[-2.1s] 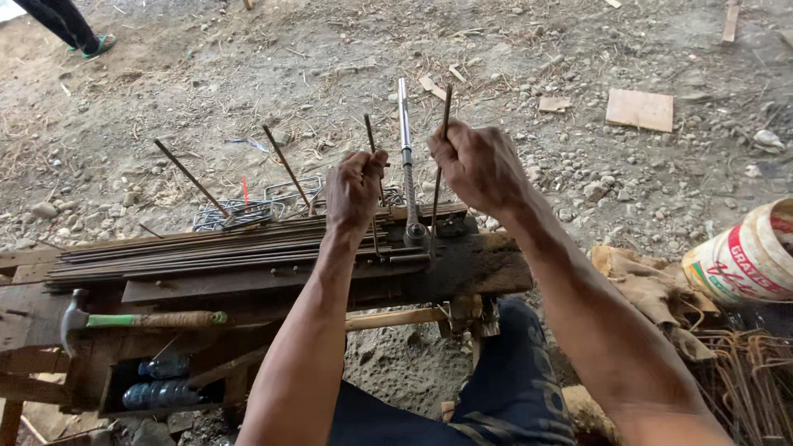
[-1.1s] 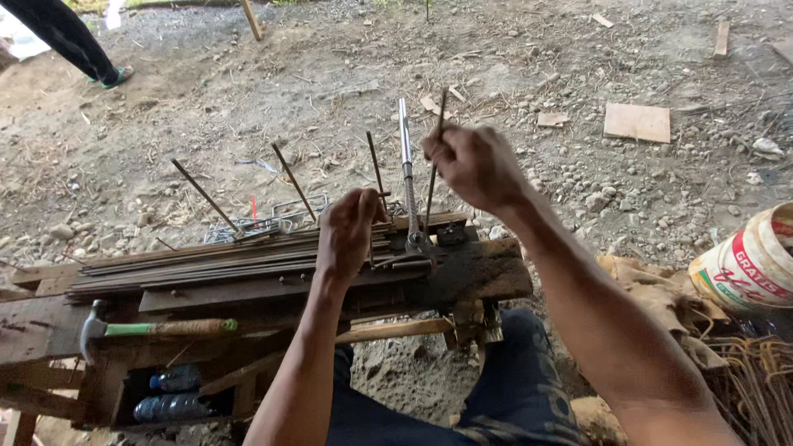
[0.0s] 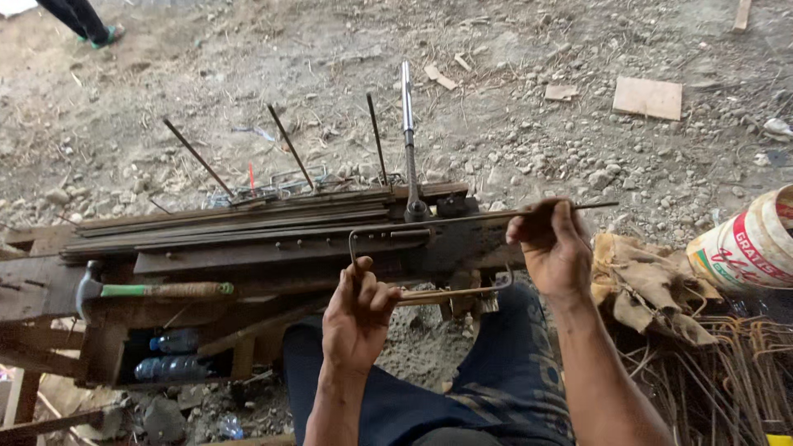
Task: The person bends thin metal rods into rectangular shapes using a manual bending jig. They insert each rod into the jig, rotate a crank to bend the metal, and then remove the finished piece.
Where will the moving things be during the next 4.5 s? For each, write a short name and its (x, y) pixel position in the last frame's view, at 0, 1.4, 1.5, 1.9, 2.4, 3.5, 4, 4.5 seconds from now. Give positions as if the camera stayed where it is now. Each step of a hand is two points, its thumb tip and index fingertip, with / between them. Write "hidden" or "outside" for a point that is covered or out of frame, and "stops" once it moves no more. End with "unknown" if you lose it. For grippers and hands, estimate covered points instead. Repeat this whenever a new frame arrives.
thin bent metal rod: (387, 227) (380, 242) (381, 248) (377, 235) (413, 213) (403, 270) (400, 239) (406, 248)
left hand: (345, 274)/(368, 263) (346, 273)/(350, 263) (350, 280)/(353, 267) (344, 276)/(343, 258) (387, 213)/(405, 202) (353, 279)/(347, 281) (340, 248)/(361, 243) (345, 256)/(365, 254)
right hand: (559, 206)/(534, 210) (498, 217)/(485, 226) (491, 220)/(481, 229) (501, 220)/(485, 225) (444, 219)/(439, 218) (437, 250)/(422, 258) (437, 208)/(437, 216) (409, 172)/(395, 177)

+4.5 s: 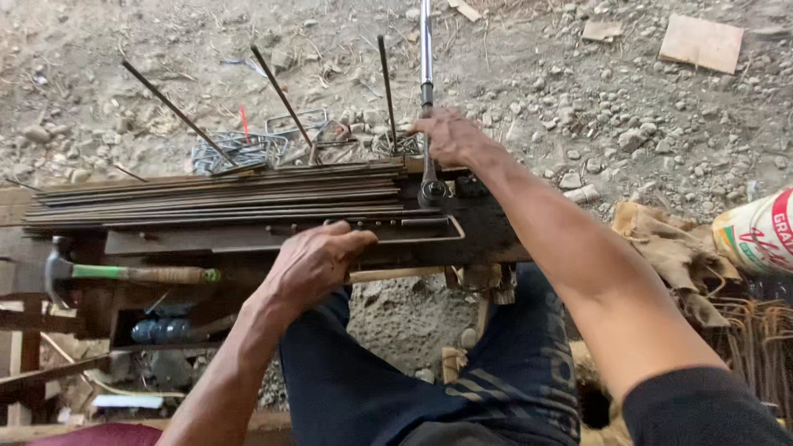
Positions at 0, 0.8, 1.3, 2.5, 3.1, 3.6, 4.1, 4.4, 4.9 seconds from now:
thin bent metal rod: (424, 240) (424, 225) (420, 240) (418, 275) stops
bending lever with chrome handle: (428, 94) (522, 123) (581, 164) (632, 293) (627, 305) (631, 301) (630, 305) (632, 296) (634, 315)
left hand: (351, 247)/(375, 244) (352, 224)/(374, 226) (350, 247)/(369, 239) (378, 282)/(375, 281) stops
right hand: (430, 137)/(412, 141) (521, 147)/(508, 144) (562, 163)/(560, 168) (597, 288)/(630, 308) (601, 301)/(620, 312) (602, 299)/(622, 313) (599, 295)/(623, 314) (607, 294)/(622, 305) (604, 303)/(622, 320)

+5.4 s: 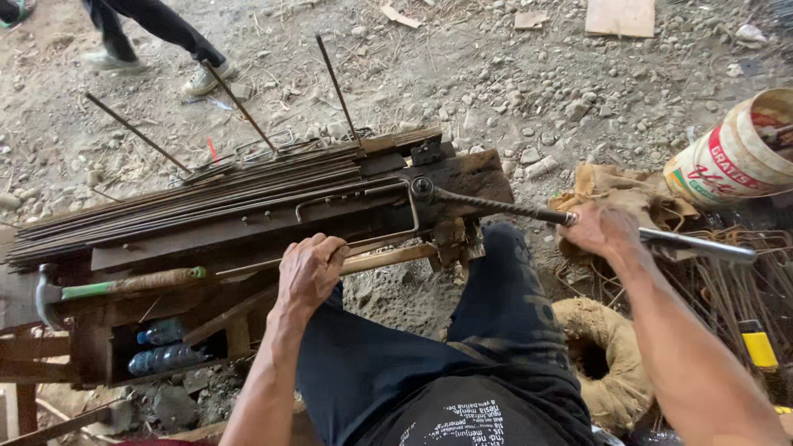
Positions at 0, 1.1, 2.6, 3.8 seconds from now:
thin bent metal rod: (384, 238) (389, 240) (333, 135) (357, 177)
bending lever with chrome handle: (577, 221) (575, 205) (370, 82) (370, 82)
left hand: (349, 251)/(344, 251) (347, 251)/(347, 252) (354, 220)/(362, 207) (313, 239)/(331, 234)
right hand: (564, 230)/(580, 242) (555, 206)/(571, 216) (412, 259)/(394, 267) (472, 267)/(456, 285)

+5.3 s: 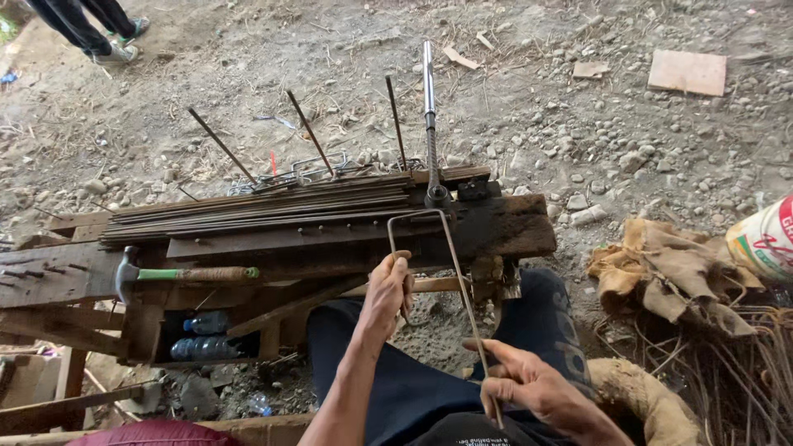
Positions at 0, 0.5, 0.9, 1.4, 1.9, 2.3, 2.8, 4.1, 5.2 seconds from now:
bending lever with chrome handle: (430, 120) (430, 120) (430, 120) (430, 120) (430, 120) (430, 120) (425, 114) (615, 277) (613, 277)
left hand: (401, 260)/(412, 255) (402, 238)/(406, 245) (400, 242)/(403, 241) (403, 258)/(393, 235) (407, 245)/(398, 231) (409, 268)/(402, 236) (401, 278)/(396, 242) (400, 305)/(393, 248) (473, 348)/(478, 347)
right hand: (481, 381)/(462, 342) (484, 319)/(464, 320) (464, 292)/(462, 312) (457, 339)/(457, 288) (468, 301)/(455, 299) (468, 273)/(454, 264) (436, 143)/(408, 137) (594, 279)/(598, 287) (581, 274)/(602, 258)

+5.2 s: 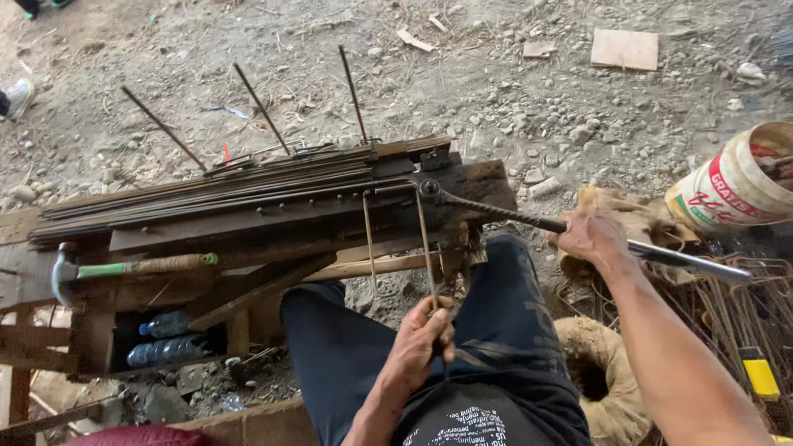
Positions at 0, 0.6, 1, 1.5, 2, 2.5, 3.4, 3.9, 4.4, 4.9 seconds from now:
thin bent metal rod: (421, 221) (418, 219) (421, 217) (423, 202) (429, 141) (411, 133) (379, 129) (360, 187) (336, 195) (343, 192)
bending lever with chrome handle: (571, 229) (573, 241) (571, 213) (375, 54) stops
left hand: (447, 309)/(452, 307) (433, 311)/(440, 307) (453, 315)/(454, 301) (439, 251)/(456, 265) (361, 139)/(355, 124) (351, 88)/(359, 109) (332, 180)/(338, 167) (325, 226)/(343, 219) (304, 236)/(295, 218) (317, 225)/(312, 206)
right hand: (543, 231)/(560, 215) (541, 244)/(563, 242) (541, 217)/(553, 214) (454, 271)/(447, 286) (429, 88)/(429, 109) (409, 67)/(414, 99) (469, 37)/(451, 66) (554, 124)/(533, 136) (487, 168)/(470, 177) (465, 170)/(460, 195)

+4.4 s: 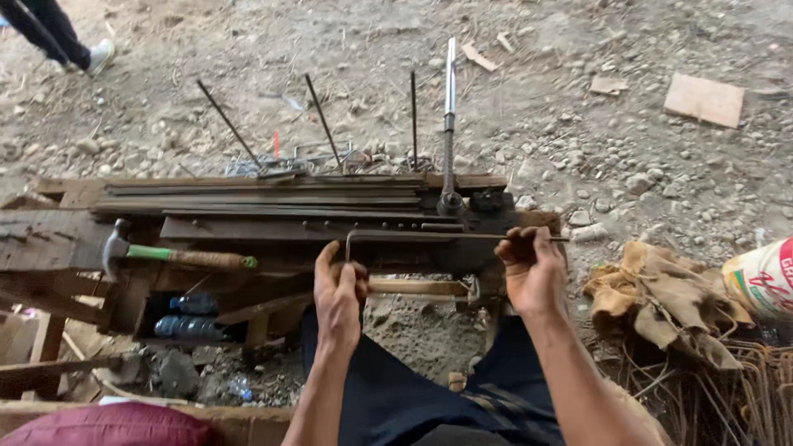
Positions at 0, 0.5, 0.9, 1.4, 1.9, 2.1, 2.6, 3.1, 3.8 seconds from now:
bending lever with chrome handle: (450, 121) (450, 121) (450, 121) (462, 100) (567, 139) (579, 147) (606, 166) (651, 272) (669, 347)
left hand: (346, 269)/(340, 247) (359, 253)/(356, 232) (359, 253)/(354, 230) (356, 260)/(349, 238) (356, 263)/(347, 240) (358, 260)/(348, 237) (468, 285)/(462, 289) stops
right hand: (546, 233)/(526, 239) (520, 224)/(508, 248) (496, 185)/(496, 181) (471, 159)/(446, 162) (565, 166)/(569, 164) (583, 176)/(577, 172) (598, 194)/(606, 193) (628, 278)/(638, 284) (612, 328)/(627, 344)

